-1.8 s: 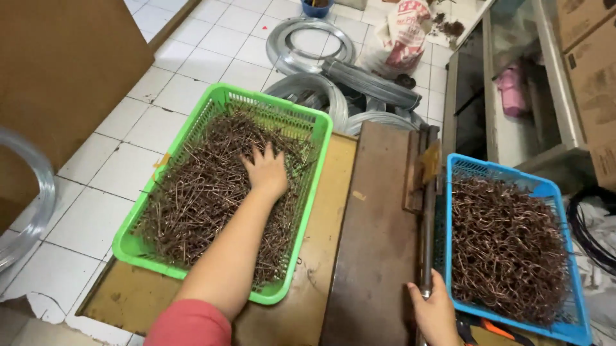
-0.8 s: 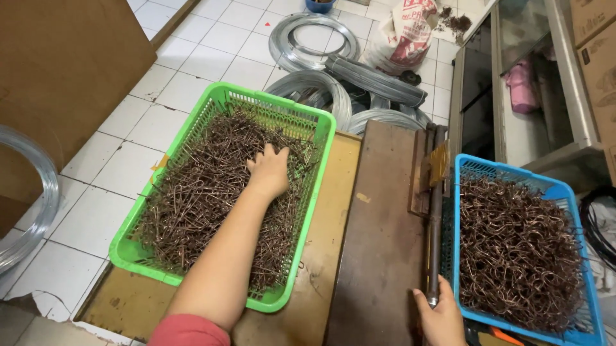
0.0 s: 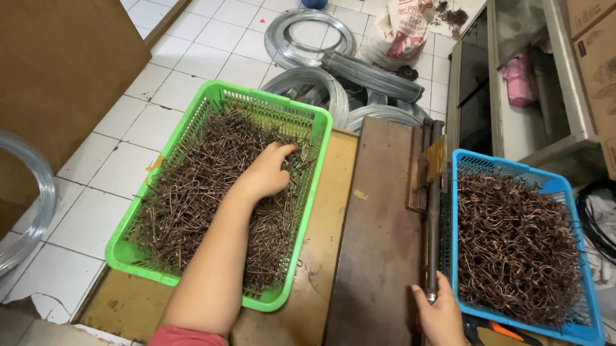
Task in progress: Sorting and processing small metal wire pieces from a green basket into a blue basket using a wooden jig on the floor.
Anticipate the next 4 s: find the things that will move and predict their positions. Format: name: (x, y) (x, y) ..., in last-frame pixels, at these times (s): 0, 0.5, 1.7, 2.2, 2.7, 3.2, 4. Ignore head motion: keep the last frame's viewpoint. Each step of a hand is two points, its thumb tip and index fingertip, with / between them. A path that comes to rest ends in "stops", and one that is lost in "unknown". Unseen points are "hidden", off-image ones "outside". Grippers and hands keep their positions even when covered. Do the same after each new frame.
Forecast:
long metal jig lever: (432, 239) (431, 240) (436, 243) (444, 237) (471, 232) (470, 235) (448, 242)
small copper-colored wire piece: hidden hidden (318, 168) (391, 177) (405, 170) (411, 170) (415, 171)
left hand: (275, 177)/(295, 150) (275, 190)/(273, 188) (318, 163)/(324, 157) (393, 183)/(395, 179) (404, 177)/(406, 176) (410, 179)/(414, 167) (415, 178)/(417, 169)
right hand: (417, 290)/(431, 273) (416, 291)/(433, 275) (418, 290)/(443, 262) (428, 296)/(447, 260) (462, 282)/(475, 241) (458, 285)/(477, 243) (436, 287)/(456, 258)

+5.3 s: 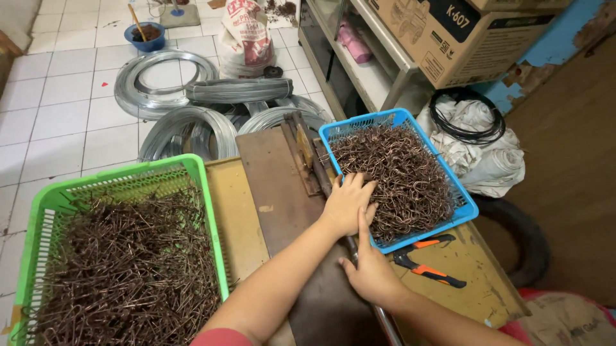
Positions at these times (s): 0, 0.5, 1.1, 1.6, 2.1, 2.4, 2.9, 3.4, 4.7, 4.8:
left hand: (373, 206)/(373, 181) (374, 208)/(374, 180) (374, 209)/(373, 175) (373, 205)/(373, 173) (371, 202)/(372, 174) (350, 190)/(354, 171) (294, 169)/(292, 166) stops
right hand: (345, 262)/(365, 210) (348, 259)/(368, 213) (350, 264)/(368, 219) (351, 263)/(367, 218) (352, 260)/(367, 216) (351, 259)/(367, 215) (346, 262)/(349, 220) (344, 257)/(341, 208) (337, 247)/(342, 220) (338, 253)/(350, 221)

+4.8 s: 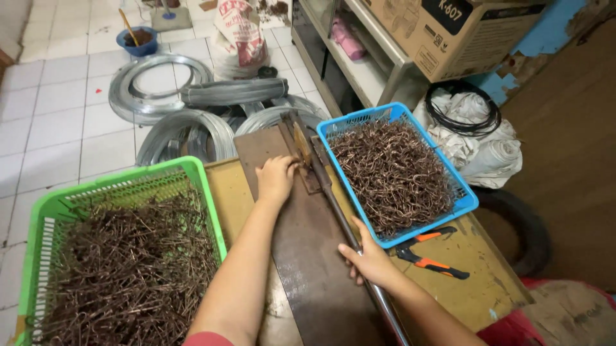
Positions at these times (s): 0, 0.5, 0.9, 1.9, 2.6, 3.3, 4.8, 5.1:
long metal jig lever: (335, 206) (343, 194) (340, 195) (333, 208) (335, 196) (331, 201) (333, 205) (335, 205)
small copper-colored wire piece: (300, 163) (300, 172) (307, 181) (337, 193) hidden hidden hidden hidden
left hand: (294, 167)/(296, 163) (297, 176)/(298, 171) (298, 182)/(301, 180) (339, 200)/(342, 196) (451, 197)/(448, 171) (208, 216)/(175, 201) (197, 238)/(180, 211) (201, 225)/(206, 216)
right hand: (342, 249)/(353, 217) (348, 224)/(353, 200) (347, 228)/(352, 206) (343, 250)/(345, 232) (372, 245)/(378, 232) (342, 247)/(350, 227) (343, 246)/(343, 237) (343, 245)/(345, 235)

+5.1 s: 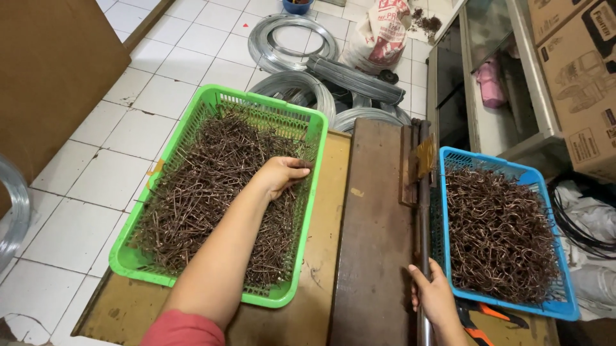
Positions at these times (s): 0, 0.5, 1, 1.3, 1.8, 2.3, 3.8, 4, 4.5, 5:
long metal jig lever: (424, 227) (427, 226) (428, 227) (424, 224) (425, 225) (430, 228) (457, 214) (456, 216) (448, 220) (442, 228)
small copper-colored wire piece: (302, 165) (296, 162) (299, 159) (296, 150) (381, 170) (404, 170) (407, 165) stops
left hand: (305, 174)/(311, 168) (284, 147)/(295, 150) (294, 146)/(302, 157) (295, 156)/(295, 149) (379, 175)/(384, 169) (393, 171)/(397, 165) (402, 172)/(408, 161) (404, 172)/(406, 160) (410, 175)/(410, 164) (409, 174)/(409, 162)
right hand: (414, 268)/(416, 259) (415, 267)/(416, 258) (415, 268)/(416, 261) (413, 267)/(420, 257) (413, 268)/(416, 258) (418, 273)/(433, 248) (461, 259)/(468, 231) (460, 262)/(467, 233) (447, 266)/(461, 241) (433, 272)/(448, 245)

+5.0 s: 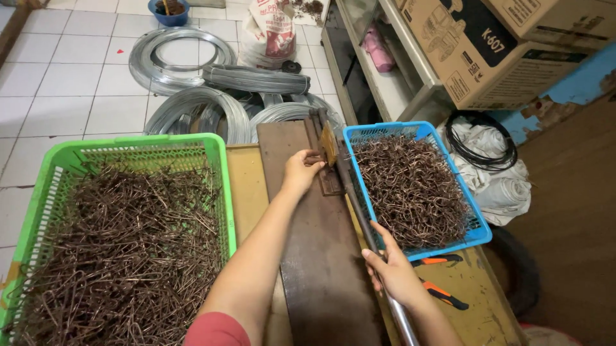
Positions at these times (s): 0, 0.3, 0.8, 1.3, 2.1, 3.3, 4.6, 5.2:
small copper-colored wire piece: (318, 160) (315, 160) (317, 160) (317, 161) (314, 157) (330, 166) (330, 166) (323, 160)
left hand: (321, 165)/(318, 154) (319, 165)/(317, 157) (319, 166)/(318, 156) (319, 167)/(318, 157) (316, 162)/(309, 150) (411, 246)/(419, 204) (404, 240)/(408, 197) (318, 162)/(309, 148)
right hand: (365, 253)/(371, 221) (364, 254)/(367, 228) (362, 254)/(367, 228) (363, 254)/(369, 226) (362, 253)/(370, 226) (359, 270)/(375, 224) (358, 266)/(378, 227) (358, 259)/(365, 230)

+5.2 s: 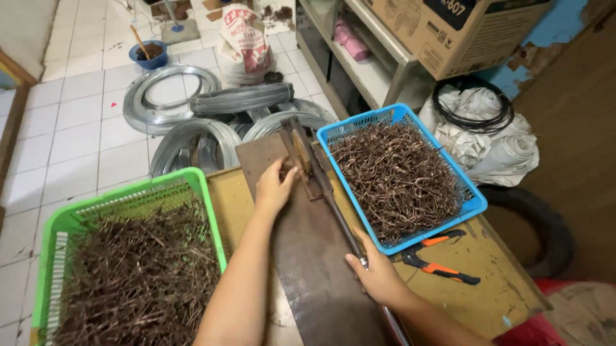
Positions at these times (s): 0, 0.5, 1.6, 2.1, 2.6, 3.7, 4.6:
small copper-colored wire piece: (296, 169) (299, 171) (303, 187) (317, 197) (366, 164) hidden hidden
left hand: (294, 172)/(285, 159) (297, 174)/(297, 170) (308, 195)/(313, 189) (321, 209)/(326, 206) (370, 170)/(370, 168) (282, 227)/(276, 211) (196, 263)/(196, 259)
right hand: (350, 259)/(353, 228) (351, 257)/(353, 236) (350, 261)/(354, 238) (347, 259)/(345, 248) (346, 260)/(345, 250) (349, 259)/(346, 250) (346, 257)/(341, 251)

